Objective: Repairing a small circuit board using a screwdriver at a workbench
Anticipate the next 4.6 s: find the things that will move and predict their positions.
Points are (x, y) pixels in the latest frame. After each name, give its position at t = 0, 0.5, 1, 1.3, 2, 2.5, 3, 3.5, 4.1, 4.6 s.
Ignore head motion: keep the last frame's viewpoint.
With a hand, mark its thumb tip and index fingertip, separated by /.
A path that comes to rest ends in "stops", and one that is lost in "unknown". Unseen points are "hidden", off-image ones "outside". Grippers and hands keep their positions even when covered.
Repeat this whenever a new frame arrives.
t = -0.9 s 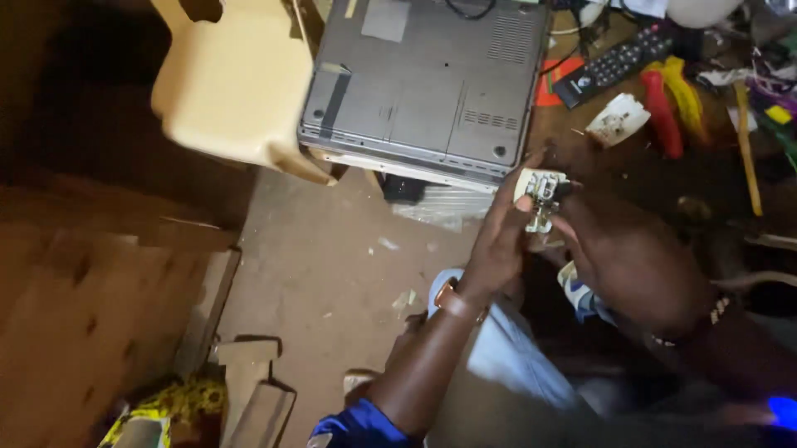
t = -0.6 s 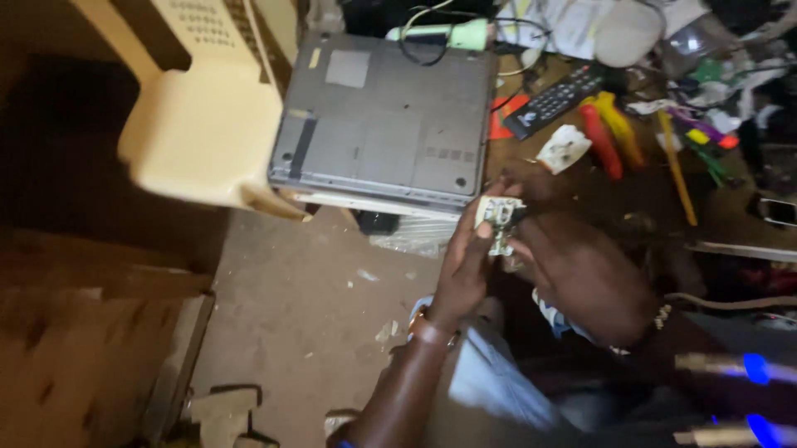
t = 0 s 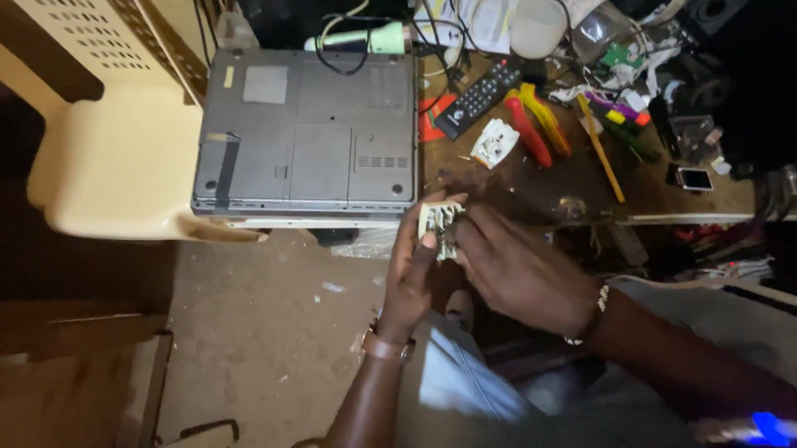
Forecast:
right hand: (456, 253)/(450, 235) (458, 257)/(447, 236) (459, 260)/(453, 247) (467, 262)/(455, 247) (460, 262)/(452, 248) (465, 263)/(458, 256) (440, 269)/(447, 244) (451, 256)/(445, 247) (458, 259)/(440, 245) (456, 264)/(445, 243)

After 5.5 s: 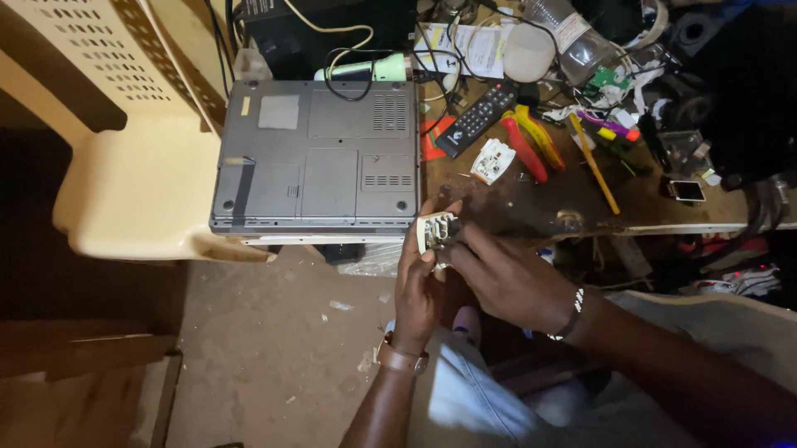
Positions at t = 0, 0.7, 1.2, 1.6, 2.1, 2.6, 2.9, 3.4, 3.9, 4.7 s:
dark-handled screwdriver: hidden hidden hidden hidden hidden (545, 272) (538, 260) (541, 246) (465, 256) hidden
left hand: (431, 250)/(432, 200) (431, 248)/(429, 201) (436, 245)/(436, 201) (429, 245)/(425, 203) (431, 240)/(428, 204) (446, 263)/(430, 226) (439, 266)/(440, 226) (457, 272)/(443, 247) (438, 253)/(436, 201) (438, 251)/(429, 201)
right hand: (459, 263)/(440, 249) (452, 259)/(451, 257) (454, 255)/(457, 260) (453, 265)/(446, 239) (477, 317)/(495, 212) (571, 302)/(517, 195) (544, 279)/(529, 183) (553, 262)/(503, 185) (469, 271)/(452, 236) (467, 267)/(460, 254)

